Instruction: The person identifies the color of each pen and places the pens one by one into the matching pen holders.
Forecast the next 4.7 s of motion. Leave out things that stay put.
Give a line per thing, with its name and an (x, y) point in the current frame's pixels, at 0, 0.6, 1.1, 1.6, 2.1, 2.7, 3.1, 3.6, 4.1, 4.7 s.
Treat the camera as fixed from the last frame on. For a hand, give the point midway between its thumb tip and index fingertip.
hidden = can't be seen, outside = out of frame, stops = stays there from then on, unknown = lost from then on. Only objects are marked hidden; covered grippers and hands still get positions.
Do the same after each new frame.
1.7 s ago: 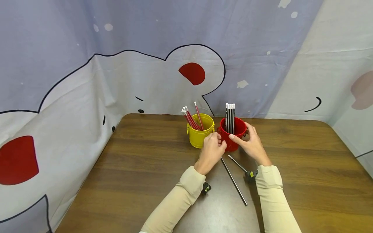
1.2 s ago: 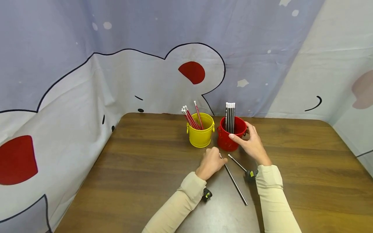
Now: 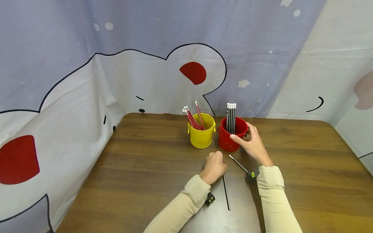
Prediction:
black pencil with white eraser: (226, 184) (220, 185) (222, 180) (222, 169) (224, 157) (223, 147) (223, 147) (224, 145) (226, 133) (229, 111)
left hand: (220, 164) (220, 165) (221, 161) (222, 150) (224, 141) (225, 138) (225, 138) (225, 135) (226, 121) (229, 98)

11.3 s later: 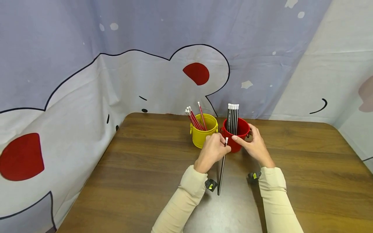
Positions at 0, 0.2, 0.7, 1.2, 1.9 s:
black pencil with white eraser: (223, 166) (224, 161) (228, 150) (229, 146) (230, 140)
left hand: (225, 145) (226, 142) (231, 135) (231, 134) (232, 128)

